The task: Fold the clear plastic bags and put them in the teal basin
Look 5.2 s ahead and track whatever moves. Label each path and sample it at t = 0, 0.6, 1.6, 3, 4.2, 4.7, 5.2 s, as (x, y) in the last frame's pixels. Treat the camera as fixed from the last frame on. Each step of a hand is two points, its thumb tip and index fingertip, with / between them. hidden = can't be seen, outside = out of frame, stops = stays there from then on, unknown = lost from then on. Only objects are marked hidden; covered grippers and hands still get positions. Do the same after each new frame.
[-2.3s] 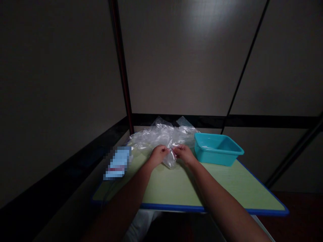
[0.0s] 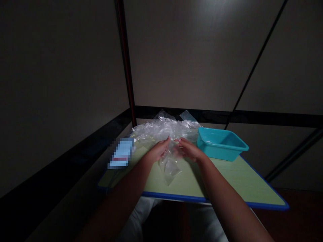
clear plastic bag: (171, 163) (171, 158) (176, 158) (173, 157) (172, 174) stops
left hand: (171, 138)/(172, 146) (166, 133)/(165, 143) (169, 137)/(171, 142) (164, 134)/(163, 137) (175, 148)/(176, 156) (174, 157)/(176, 155) (175, 157)/(172, 153)
right hand: (177, 141)/(176, 142) (184, 142)/(187, 144) (193, 138)/(195, 140) (181, 138)/(180, 138) (179, 143)/(178, 149) (176, 146)/(178, 153) (178, 143)/(180, 149)

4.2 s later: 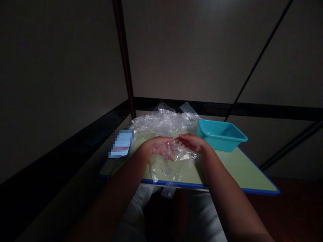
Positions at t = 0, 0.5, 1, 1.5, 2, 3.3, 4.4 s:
clear plastic bag: (171, 163) (171, 164) (171, 166) (173, 163) (174, 159) (173, 156) (171, 161)
left hand: (175, 138)/(176, 147) (173, 148)/(176, 145) (175, 147)/(172, 144) (176, 144)/(174, 141) (173, 143)/(175, 142) (165, 128)/(163, 129) (174, 141)/(175, 132)
right hand: (178, 134)/(177, 140) (176, 137)/(177, 143) (178, 134)/(180, 140) (179, 139)/(180, 143) (184, 138)/(186, 139) (188, 141)/(189, 139) (182, 136)/(180, 138)

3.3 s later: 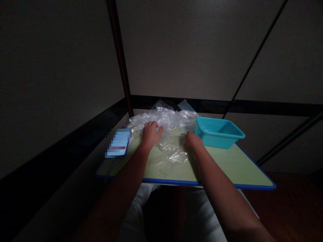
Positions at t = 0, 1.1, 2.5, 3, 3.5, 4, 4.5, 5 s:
clear plastic bag: (171, 155) (169, 159) (180, 162) (183, 161) (176, 164) (172, 158) (174, 161) (173, 157)
left hand: (163, 127)/(160, 127) (172, 139)/(172, 130) (182, 164)/(184, 144) (182, 164)/(187, 147) (184, 160)/(187, 145) (162, 141)/(157, 140) (170, 155)/(165, 147) (197, 159)/(187, 145)
right hand: (186, 139)/(187, 137) (180, 134)/(178, 136) (204, 142)/(205, 148) (211, 137)/(215, 144) (187, 155)/(187, 142) (185, 156)/(186, 143) (185, 157)/(185, 144) (188, 160)/(187, 144)

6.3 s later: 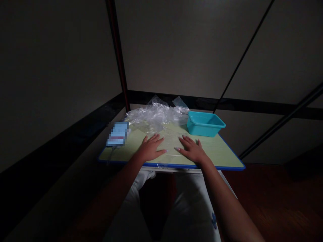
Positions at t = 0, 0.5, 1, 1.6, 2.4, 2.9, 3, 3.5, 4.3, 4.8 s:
left hand: (166, 151)/(165, 139) (166, 150)/(163, 136) (165, 149)/(163, 137) (164, 148)/(163, 137) (163, 148)/(162, 138) (162, 144)/(163, 140) (164, 148)/(164, 140) (165, 154)/(163, 140) (164, 152)/(163, 139) (163, 152)/(164, 140)
right hand: (178, 149)/(179, 138) (183, 144)/(183, 134) (184, 145)/(182, 137) (180, 168)/(176, 158) (168, 175)/(162, 162) (173, 147)/(168, 150) (173, 145)/(168, 148) (178, 149)/(175, 145) (176, 168)/(172, 158) (174, 169)/(169, 157)

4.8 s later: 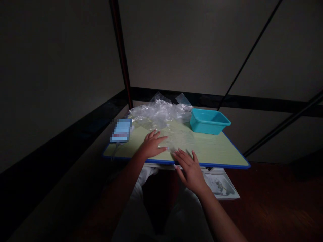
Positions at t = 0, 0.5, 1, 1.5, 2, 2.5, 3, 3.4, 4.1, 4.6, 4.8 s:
left hand: (167, 149)/(168, 137) (167, 148)/(170, 144) (167, 145)/(169, 139) (159, 134)/(163, 133) (166, 144)/(169, 143) (167, 148)/(169, 137) (171, 152)/(173, 140) (169, 143)/(171, 130) (170, 127)/(167, 125) (171, 127)/(171, 127) (171, 127)/(171, 127)
right hand: (178, 166)/(173, 154) (173, 166)/(172, 151) (174, 164)/(171, 149) (166, 164)/(167, 146) (164, 160)/(168, 144) (187, 144)/(191, 135) unknown

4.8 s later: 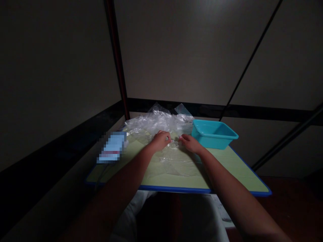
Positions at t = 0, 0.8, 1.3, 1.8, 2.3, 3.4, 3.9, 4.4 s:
left hand: (171, 141)/(171, 141) (177, 142)/(173, 147) (176, 148)/(173, 147) (175, 155)/(170, 151) (176, 154)/(172, 149) (172, 159)/(168, 151) stops
right hand: (179, 136)/(179, 142) (179, 137)/(180, 146) (185, 132)/(181, 142) (184, 134)/(184, 148) (183, 135)/(186, 147) (182, 136)/(180, 147) stops

